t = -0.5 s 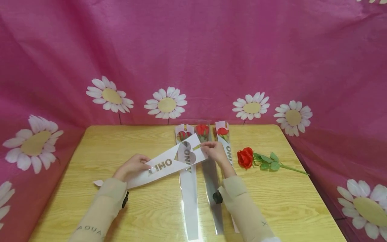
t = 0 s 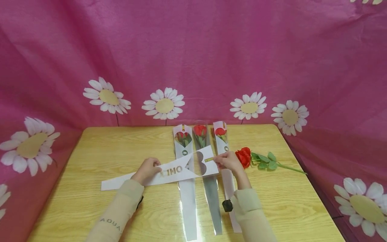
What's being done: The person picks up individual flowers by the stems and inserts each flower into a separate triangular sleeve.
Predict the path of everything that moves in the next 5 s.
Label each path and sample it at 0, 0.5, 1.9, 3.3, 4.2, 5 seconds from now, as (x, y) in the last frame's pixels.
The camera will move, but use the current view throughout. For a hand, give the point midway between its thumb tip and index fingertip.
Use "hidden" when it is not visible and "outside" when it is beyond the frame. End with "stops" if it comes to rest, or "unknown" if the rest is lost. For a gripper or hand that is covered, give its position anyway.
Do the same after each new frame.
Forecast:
white ONLY flower sleeve with heart window: (166, 173) (168, 174) (156, 177) (151, 180) stops
left hand: (165, 166) (168, 165) (189, 160) (186, 161) stops
right hand: (216, 158) (215, 159) (198, 165) (224, 145) (254, 156) (253, 157)

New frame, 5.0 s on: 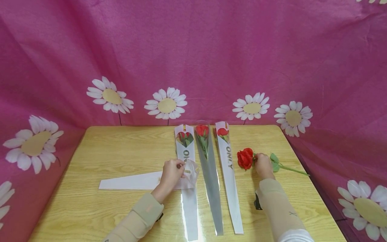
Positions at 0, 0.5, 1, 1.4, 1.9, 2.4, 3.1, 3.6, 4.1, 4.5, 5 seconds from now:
white ONLY flower sleeve with heart window: (152, 180) (152, 181) (152, 181) (152, 180) (152, 180) (153, 181) (154, 181) (154, 181) (158, 178) stops
red rose with leafy stem: (263, 161) (261, 155) (252, 141) (251, 140) (249, 136) (237, 136) (223, 139) (217, 143) (214, 148) (210, 152) (206, 154)
left hand: (188, 164) (187, 164) (186, 164) (188, 164) (189, 163) (190, 163) (192, 160) (196, 158) (197, 154) (197, 152) (198, 151)
right hand: (255, 158) (255, 150) (252, 135) (254, 129) (257, 128) (248, 126) (231, 129) (227, 134) (223, 140) (217, 145) (213, 147)

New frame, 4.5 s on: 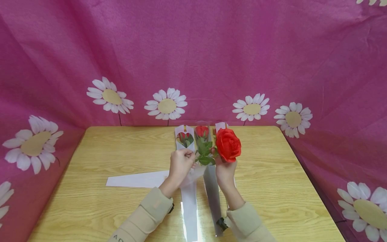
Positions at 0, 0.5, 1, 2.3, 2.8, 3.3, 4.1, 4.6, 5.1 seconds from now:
white ONLY flower sleeve with heart window: (159, 179) (160, 179) (160, 179) (158, 178) (157, 178) (173, 178) (179, 173) stops
red rose with leafy stem: (210, 153) (206, 155) (204, 155) (201, 161) (198, 157) (197, 152) (192, 150) (191, 151) (188, 151)
left hand: (197, 153) (198, 151) (199, 150) (202, 151) (199, 146) (195, 140) (184, 140) (184, 142) (184, 136)
right hand: (217, 146) (213, 147) (212, 148) (210, 160) (211, 150) (216, 144) (212, 141) (209, 142) (207, 131)

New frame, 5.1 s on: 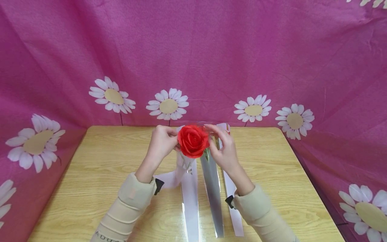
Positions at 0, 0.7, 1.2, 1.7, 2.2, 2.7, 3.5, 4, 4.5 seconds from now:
white ONLY flower sleeve with heart window: (179, 175) (171, 175) (169, 168) (150, 169) (149, 169) (151, 170) (167, 174) (163, 168) (158, 165)
red rose with leafy stem: (189, 152) (186, 154) (184, 154) (181, 161) (180, 162) (182, 164) (181, 165) (181, 157) (175, 145)
left hand: (186, 136) (189, 134) (191, 135) (194, 138) (193, 138) (198, 140) (195, 143) (177, 151) (168, 145)
right hand: (209, 132) (193, 149) (191, 151) (192, 154) (197, 151) (195, 164) (184, 171) (186, 166) (183, 155)

